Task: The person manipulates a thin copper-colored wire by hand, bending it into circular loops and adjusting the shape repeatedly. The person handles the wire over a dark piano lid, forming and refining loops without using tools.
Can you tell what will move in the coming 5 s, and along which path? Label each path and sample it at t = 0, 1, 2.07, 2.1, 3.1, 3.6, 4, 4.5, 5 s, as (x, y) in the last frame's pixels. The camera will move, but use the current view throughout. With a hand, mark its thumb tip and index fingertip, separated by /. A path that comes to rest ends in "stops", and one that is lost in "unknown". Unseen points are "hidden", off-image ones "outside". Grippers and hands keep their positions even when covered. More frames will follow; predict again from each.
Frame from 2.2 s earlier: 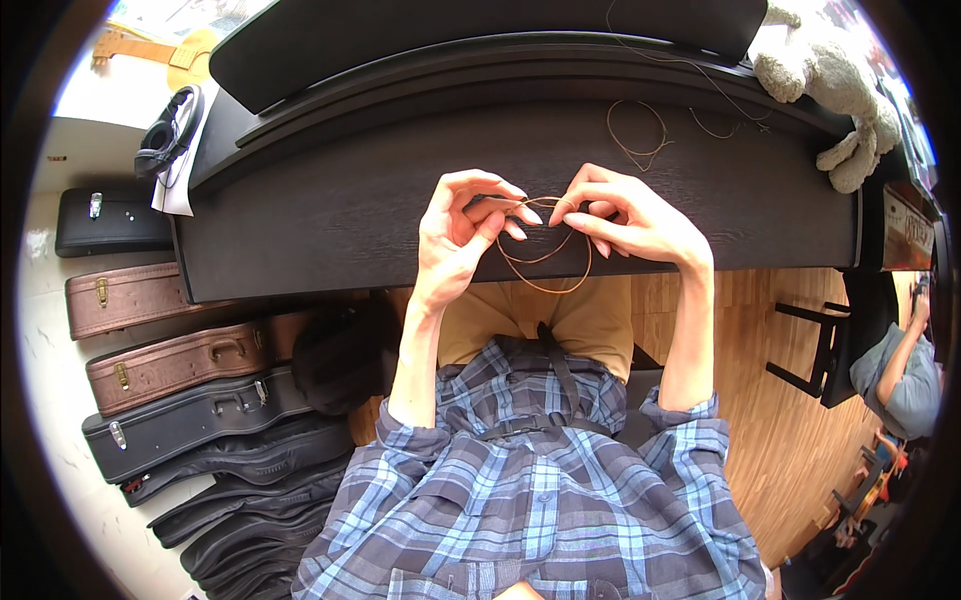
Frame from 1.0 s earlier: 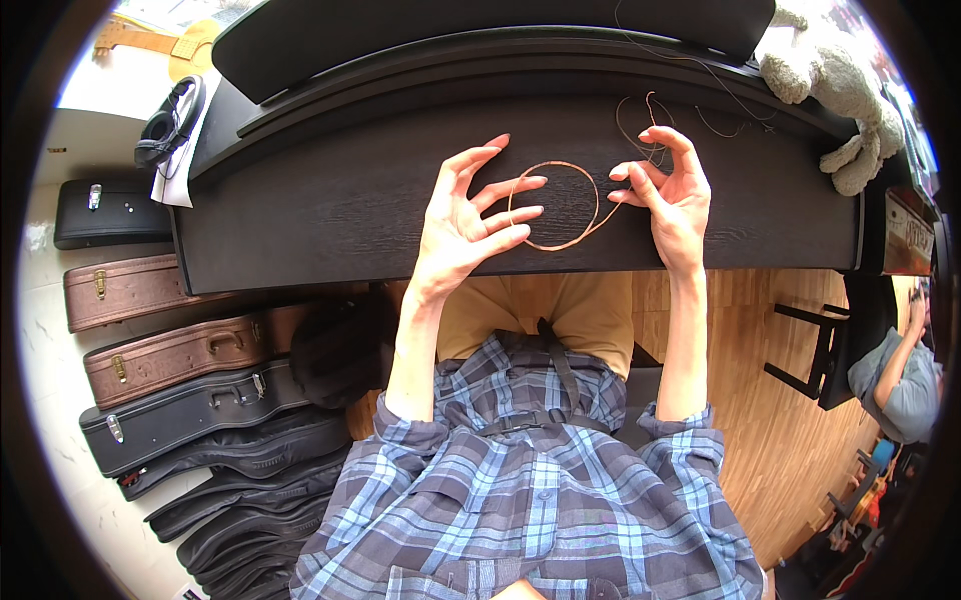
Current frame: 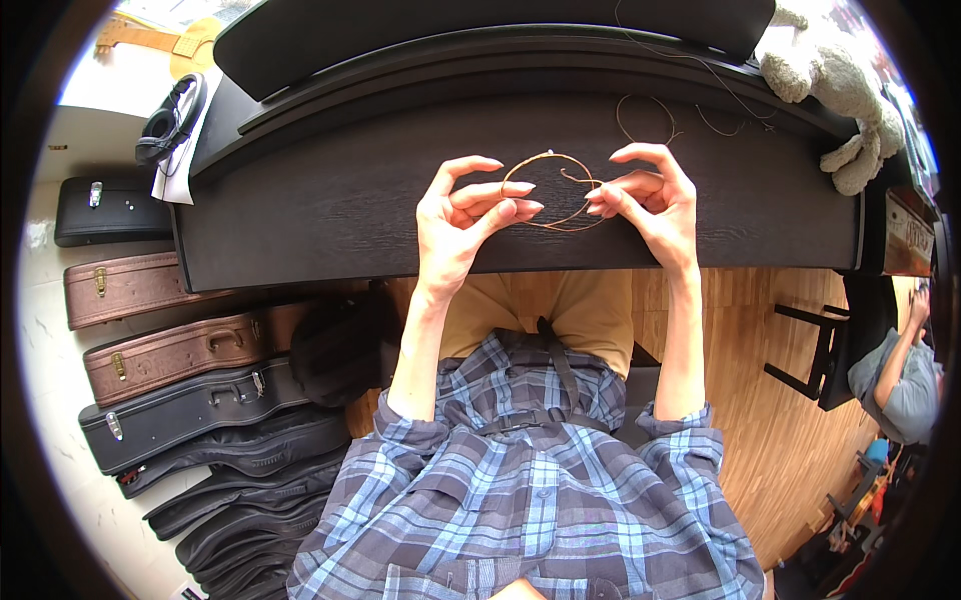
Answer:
copper-colored wire coil: (550, 190) (562, 214) (536, 191) (533, 189) (559, 221) (554, 218) (555, 216) (552, 217) (534, 189)
left hand: (511, 203)/(496, 165) (524, 224)/(530, 199) (490, 195)/(480, 169) (487, 193)/(476, 169) (512, 212)/(500, 185) (511, 214)/(496, 184) (509, 215)/(496, 185) (504, 206)/(491, 176) (481, 185)/(471, 159)
right hand: (605, 188)/(611, 154) (587, 200)/(573, 185) (625, 181)/(616, 163) (629, 180)/(621, 163) (582, 209)/(575, 179) (589, 205)/(586, 192) (589, 211)/(575, 188) (608, 186)/(598, 143) (639, 178)/(645, 138)

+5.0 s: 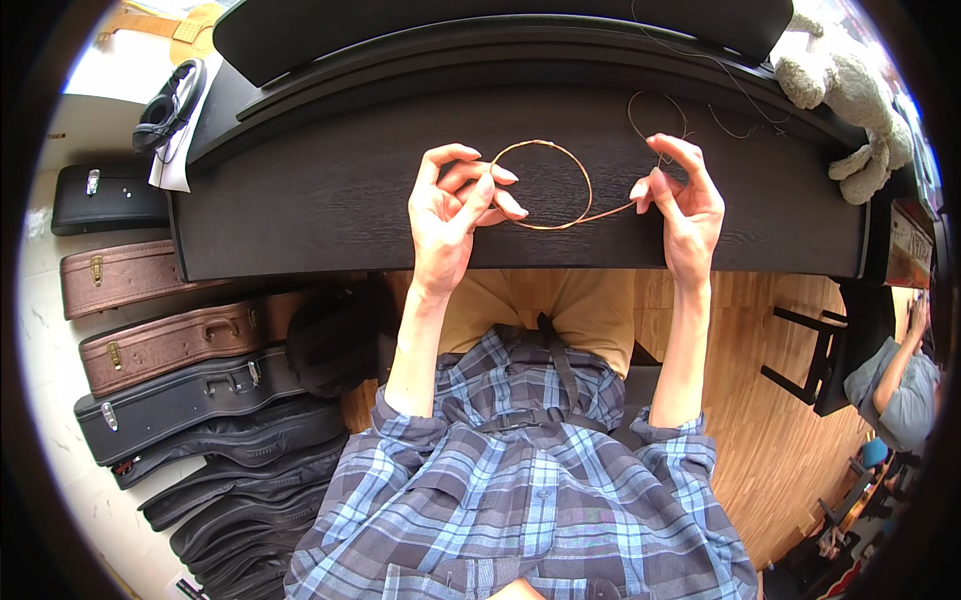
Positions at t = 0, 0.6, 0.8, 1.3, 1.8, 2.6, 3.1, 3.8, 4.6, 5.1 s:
copper-colored wire coil: (541, 184) (558, 210) (560, 214) (562, 219) (560, 212) (557, 197) (565, 209) (565, 217) stops
left hand: (485, 178)/(477, 151) (531, 212)/(526, 155) (534, 221)/(533, 166) (531, 222)/(526, 167) (528, 216)/(519, 159) (513, 202)/(507, 163) (524, 201)/(528, 187) (524, 211)/(533, 197) (526, 225)/(535, 210) (521, 213)/(533, 198)
right hand: (648, 177)/(656, 137) (599, 214)/(621, 180) (595, 209)/(605, 168) (592, 219)/(580, 209) (602, 205)/(582, 183) (638, 187)/(638, 164) (625, 202)/(645, 160) (605, 225)/(627, 207) (594, 213)/(587, 194) (600, 209)/(586, 189)

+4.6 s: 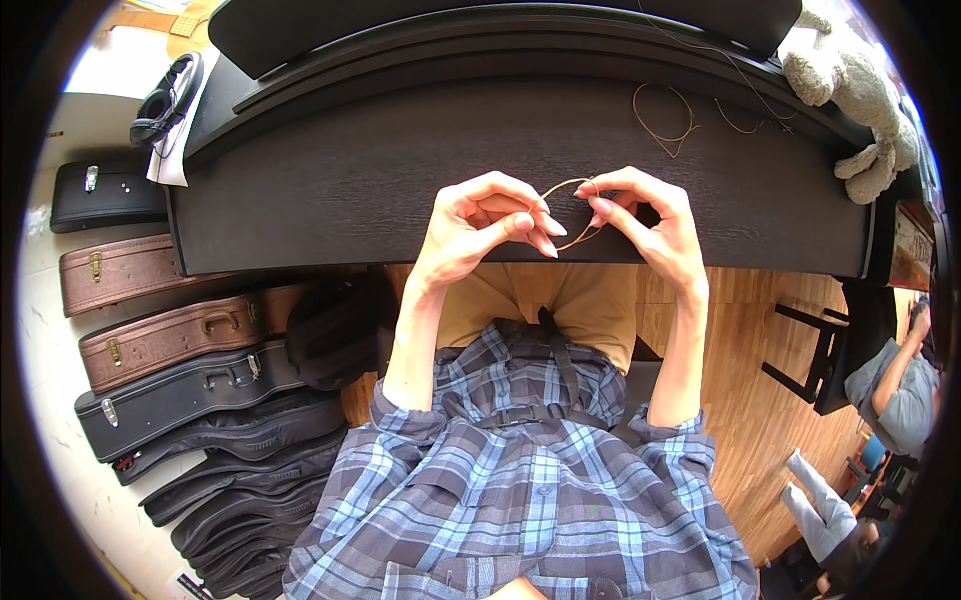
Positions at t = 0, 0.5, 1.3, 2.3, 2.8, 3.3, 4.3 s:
copper-colored wire coil: (569, 214) (563, 213) (563, 188) (570, 184) (565, 117) (584, 121) (575, 83)
left hand: (527, 217)/(537, 202) (522, 206)/(534, 190) (526, 207)/(521, 155) (534, 193)/(516, 142) (545, 202)/(539, 162) (548, 195)/(551, 159) (548, 194)/(544, 168)
right hand: (597, 206)/(589, 187) (602, 202)/(588, 181) (626, 181)/(616, 143) (606, 191)/(628, 138) (603, 125)/(608, 107) (582, 162)/(594, 124) (583, 134)/(584, 126)

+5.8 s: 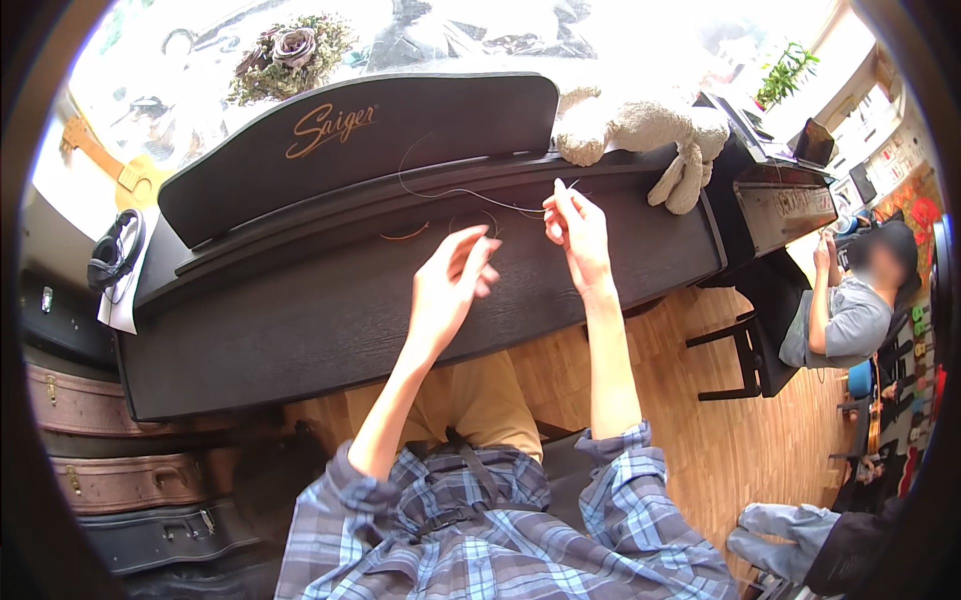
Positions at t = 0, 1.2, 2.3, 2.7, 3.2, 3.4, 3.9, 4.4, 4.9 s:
thin silver wire: (473, 193) (503, 334) (413, 356) (397, 378) (392, 376) (428, 352) (427, 353) (433, 354) (433, 342)
left hand: (480, 244)/(482, 231) (424, 325)/(452, 330) (189, 399)/(199, 403) (206, 359)/(218, 349) (359, 338)/(344, 320) (410, 292)/(408, 275) (418, 309)/(414, 288) (418, 312)/(414, 296) (386, 291)/(389, 291)
right hand: (563, 184)/(547, 206) (559, 239)/(544, 239) (643, 275)/(613, 296) (561, 256)/(521, 262) (454, 273)/(429, 284) (427, 286)/(415, 285) (428, 298)/(417, 295) (423, 312)/(410, 303) (421, 320)/(418, 274)

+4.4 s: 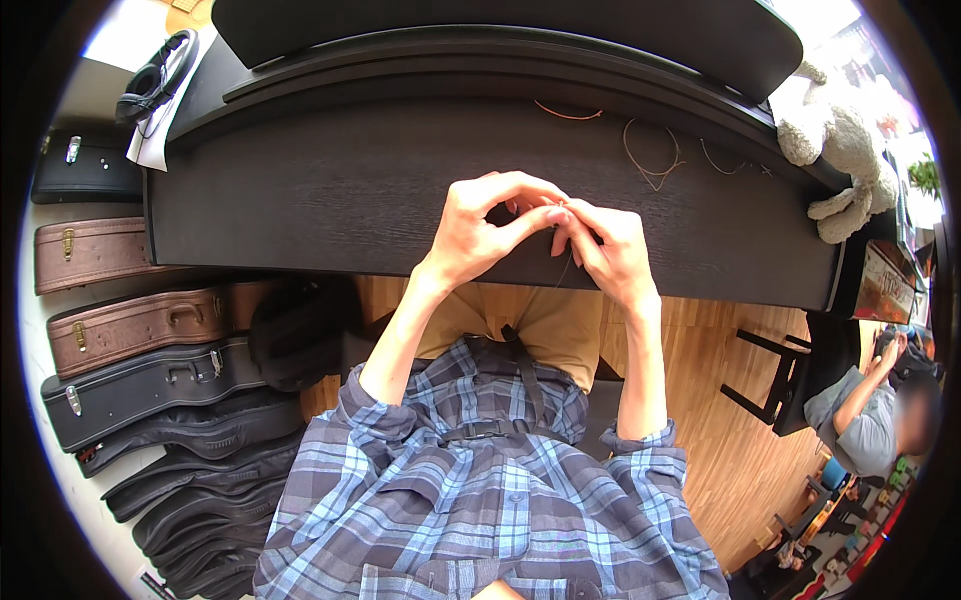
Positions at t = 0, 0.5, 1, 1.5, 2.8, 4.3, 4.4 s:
thin silver wire: (562, 276) (568, 263) (569, 235) (606, 174) (594, 161) (572, 118) (567, 109)
left hand: (554, 213)/(556, 192) (527, 175)/(528, 175) (550, 200)/(546, 162) (555, 198)/(556, 188) (554, 219)/(554, 219) (538, 193)/(546, 176) (536, 186)/(545, 175)
right hand: (557, 212)/(543, 196) (553, 223)/(568, 166) (589, 198)/(599, 166) (624, 186)/(638, 159) (601, 182)/(615, 158) (584, 201)/(600, 166) (586, 197)/(602, 160)

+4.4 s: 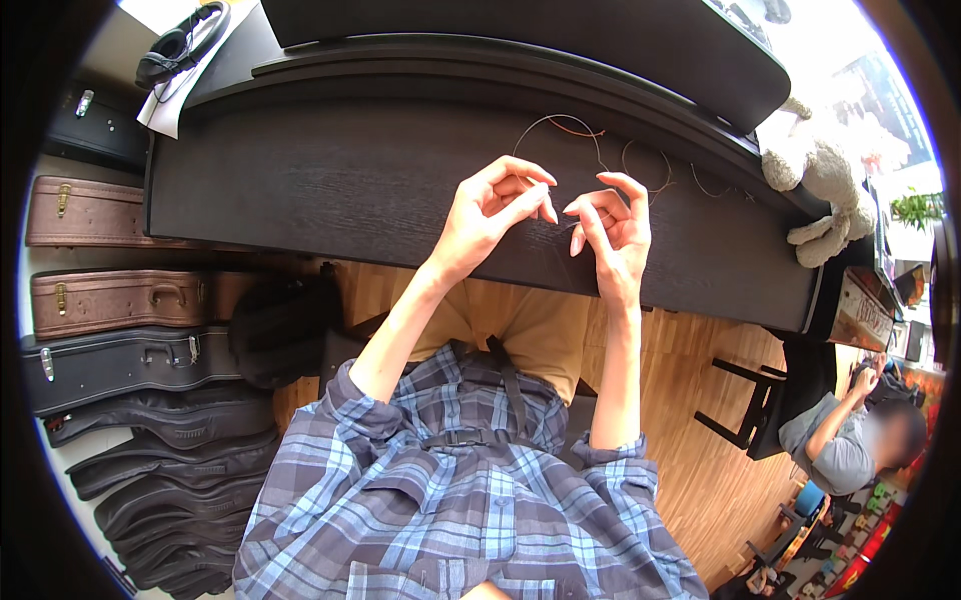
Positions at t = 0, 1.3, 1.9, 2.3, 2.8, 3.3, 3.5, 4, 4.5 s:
thin silver wire: (574, 120) (591, 154) (554, 230) (529, 243) (626, 260) (558, 279) (541, 270) (508, 230) (511, 254)
left hand: (540, 187)/(548, 178) (552, 202)/(538, 205) (563, 213)/(559, 185) (530, 263)/(523, 217) (596, 259)/(604, 242) (502, 256)/(529, 244) (489, 255)/(517, 236) (462, 239)/(461, 206) (467, 222)/(470, 216)
right hand: (583, 202)/(601, 170) (529, 235)/(526, 230) (595, 196)/(587, 189) (589, 200)/(579, 195) (538, 247)/(538, 235) (592, 346)/(587, 250) (641, 312)/(632, 269) (654, 225)/(682, 195) (633, 234)/(644, 223)

